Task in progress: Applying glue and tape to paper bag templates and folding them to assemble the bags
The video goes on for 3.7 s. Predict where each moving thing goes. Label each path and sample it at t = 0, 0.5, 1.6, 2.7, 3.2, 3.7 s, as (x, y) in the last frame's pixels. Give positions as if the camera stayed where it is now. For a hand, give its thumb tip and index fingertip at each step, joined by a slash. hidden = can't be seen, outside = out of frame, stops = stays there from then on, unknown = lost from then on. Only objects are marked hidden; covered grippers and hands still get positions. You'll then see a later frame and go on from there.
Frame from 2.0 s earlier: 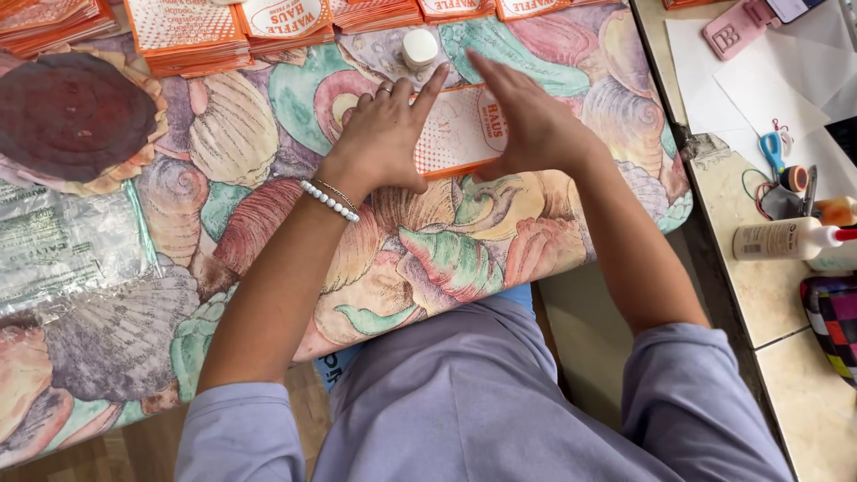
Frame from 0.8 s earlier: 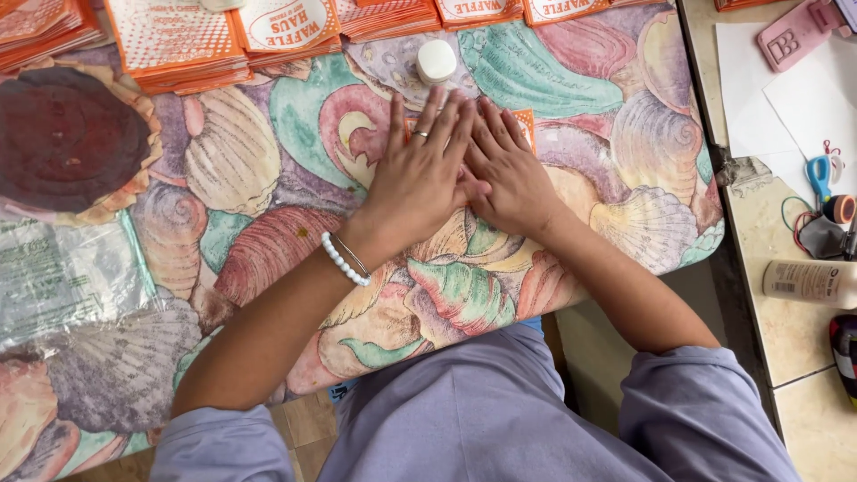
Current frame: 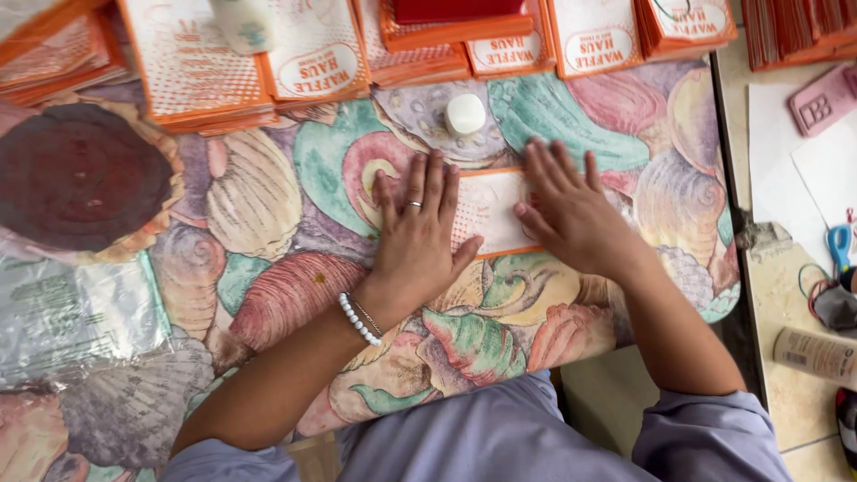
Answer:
stack of orange and white paper bags: (485, 213) (489, 215) (509, 232) (461, 171) outside (431, 3)
red tape dispenser: (455, 8) outside (673, 166) stops
left hand: (482, 239)/(455, 167) (494, 274)/(458, 171) (464, 282)/(487, 177) (440, 203)/(429, 179) outside outside
right hand: (513, 215)/(524, 148) (470, 7)/outside (503, 242)/(496, 158) (481, 199)/(479, 167) (470, 14)/outside (451, 6)/outside

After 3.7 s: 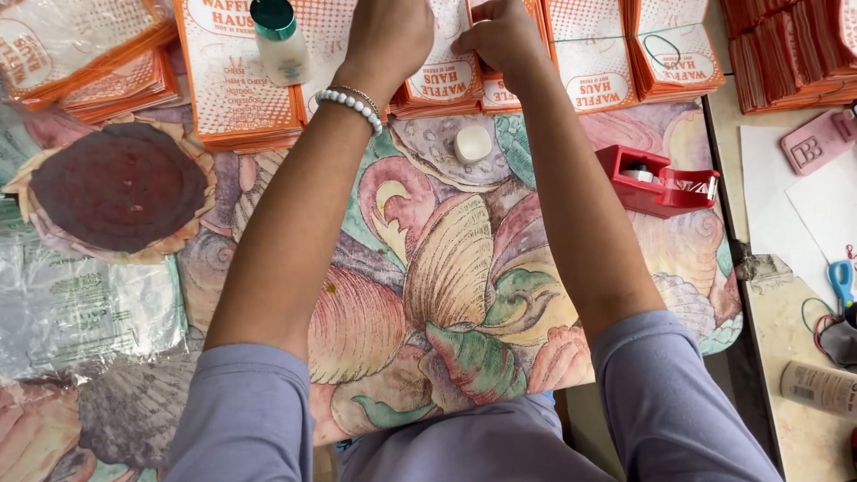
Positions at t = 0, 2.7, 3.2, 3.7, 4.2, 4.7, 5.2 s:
stack of orange and white paper bags: (439, 47) (441, 63) (444, 71) (449, 67) (424, 45) stops
red tape dispenser: (653, 183) hidden hidden (490, 29) stops
stack of orange and white paper bag templates: (589, 47) (589, 47) (589, 47) (589, 47) (590, 48) (576, 169) (454, 295)
green rubber band: (589, 39) hidden hidden hidden (579, 27) (582, 45) (587, 69)
left hand: (420, 2)/(416, 17) (472, 81)/(444, 25) (471, 87)/(438, 42) (467, 72)/outside (460, 205)/(466, 162) (531, 239)/(519, 184) (461, 297)/(463, 277)

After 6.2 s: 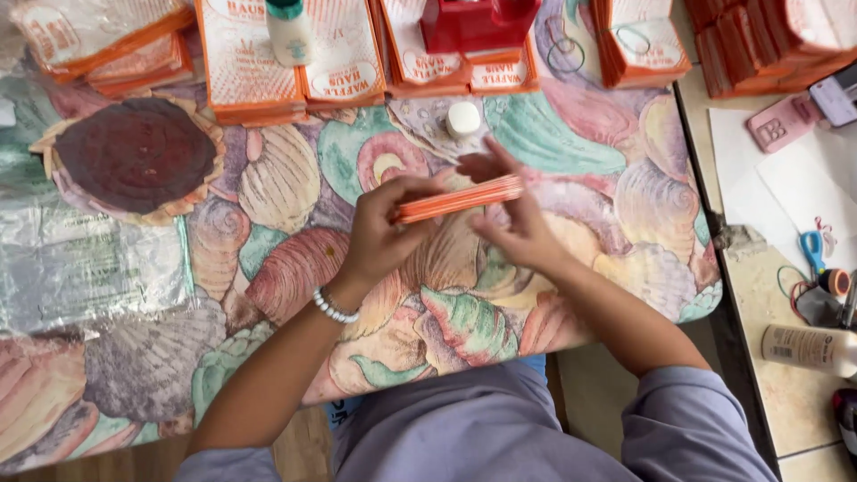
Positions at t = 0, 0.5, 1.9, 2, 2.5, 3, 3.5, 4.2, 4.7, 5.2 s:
stack of orange and white paper bag templates: (457, 199) (445, 212) (424, 152) (428, 153) (431, 145) (430, 142) (427, 147) (405, 158) (405, 153) (406, 151)
left hand: (451, 220)/(442, 191) (406, 217)/(380, 137) (382, 159)/(369, 134) (382, 162)/(360, 116) (389, 170)/(378, 141) (400, 181)/(385, 149) (407, 191)/(386, 149) (365, 152)/(367, 146) (350, 146)/(362, 155) (356, 146)/(369, 145)
right hand: (471, 211)/(488, 131) (466, 207)/(456, 194) (462, 161)/(465, 92) (465, 156)/(465, 109) (450, 155)/(490, 109) (404, 162)/(406, 143) (414, 158)/(417, 157) (411, 191)/(403, 185) (419, 186)/(409, 183) (418, 181)/(418, 174)

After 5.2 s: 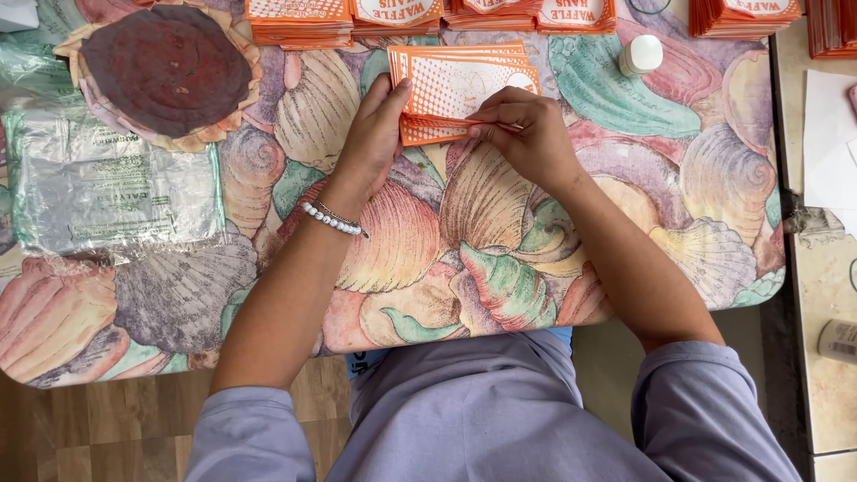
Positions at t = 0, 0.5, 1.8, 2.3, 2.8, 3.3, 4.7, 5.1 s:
stack of orange and white paper bag templates: (462, 91) (468, 102) (501, 81) stops
Waffle Haus paper bag template: hidden (480, 75) (511, 221) (525, 219) (523, 195) (527, 201) (529, 181) (512, 186)
Waffle Haus paper bag template: hidden hidden hidden hidden hidden hidden (434, 199) (409, 197)
Waffle Haus paper bag template: hidden hidden hidden hidden hidden hidden (497, 216) (475, 215)
left hand: (408, 82)/(420, 82) (407, 73)/(423, 84) (453, 73)/(434, 67) (503, 242)/(492, 183) (526, 254)/(510, 220) (500, 251)/(474, 187) (481, 250)/(501, 206) (457, 254)/(472, 205)
right hand: (470, 128)/(471, 120) (530, 92)/(530, 93) (564, 85)/(573, 45) (596, 228)/(620, 200) (557, 251)/(612, 218) (536, 233)/(545, 226) (573, 205)/(576, 191) (558, 204)/(561, 191)

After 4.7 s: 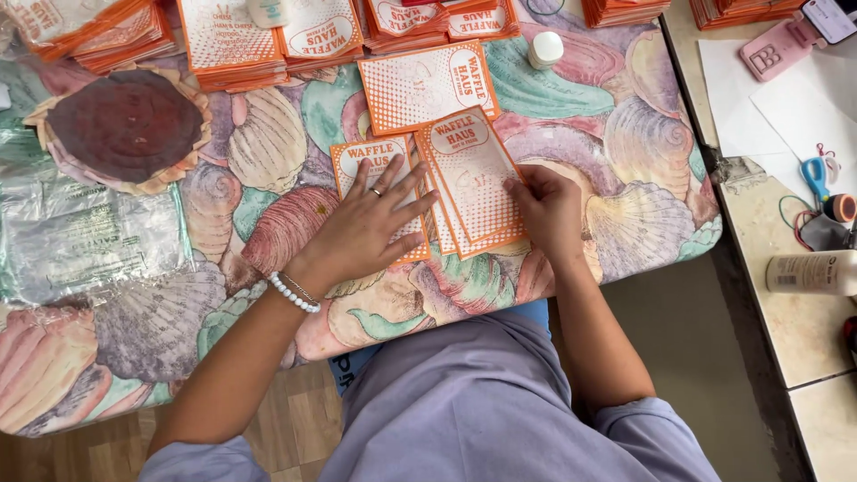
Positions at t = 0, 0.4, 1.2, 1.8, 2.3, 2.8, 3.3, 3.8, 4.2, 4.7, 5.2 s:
Waffle Haus paper bag template: (475, 174) (460, 181) (518, 167) (583, 141) (586, 140) (622, 174) (609, 180) (611, 180) (617, 182) (645, 190) (640, 185)
Waffle Haus paper bag template: (379, 198) (358, 200) (339, 202) stops
Waffle Haus paper bag template: (445, 208) (423, 209) (419, 190) (432, 189) stops
Waffle Haus paper bag template: hidden hidden (474, 193) (501, 175) (502, 173) stops
Waffle Haus paper bag template: hidden hidden (488, 184) (549, 173) (570, 145) stops
left hand: (425, 235)/(439, 194) (405, 243)/(414, 198) (418, 251)/(442, 216) (464, 236)/(485, 204) (503, 240)/(528, 213) (556, 231)/(572, 203) (585, 226)/(583, 213) (579, 242)/(579, 229) (586, 257)/(593, 233) (589, 279)/(591, 243) (585, 273)/(589, 249)
right hand: (509, 184)/(509, 172) (494, 185)/(494, 174) (551, 170)/(549, 166) (611, 159)/(614, 151) (618, 156)/(620, 148) (622, 224)/(645, 195) (611, 239)/(612, 243) (605, 251)/(610, 243) (620, 242)/(620, 237) (736, 233)/(730, 232) (772, 263)/outside

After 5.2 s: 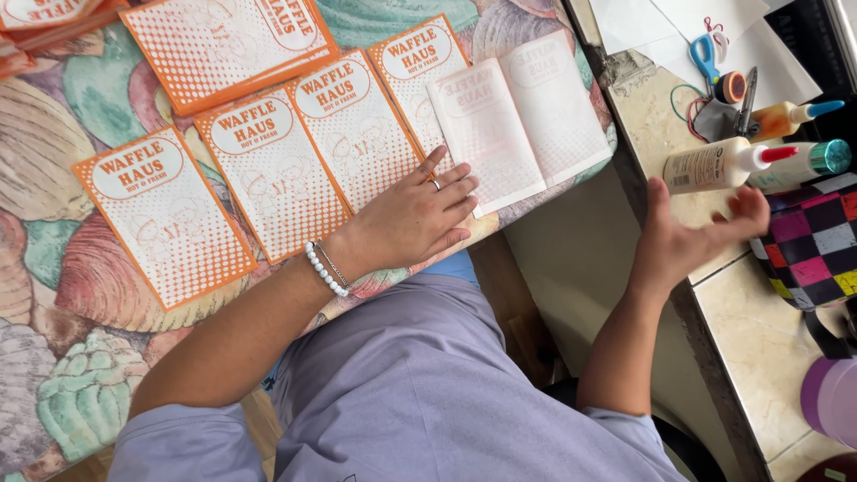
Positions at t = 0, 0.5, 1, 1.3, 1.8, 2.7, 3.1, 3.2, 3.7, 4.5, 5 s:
white glue bottle with red tip: (714, 165) (722, 171) (686, 199) (553, 195) (556, 197) (577, 190) (574, 190) (584, 188) (596, 180) (608, 182) (617, 189)
right hand: (661, 175)/(742, 193) (676, 187)/(749, 175) (692, 202)/(705, 186) (530, 199)/(574, 180) (520, 202)/(553, 194) (541, 187)/(570, 188) (542, 184)/(568, 184) (549, 181)/(574, 182) (562, 174)/(583, 171) (579, 171)/(601, 175) (593, 176)/(617, 180)

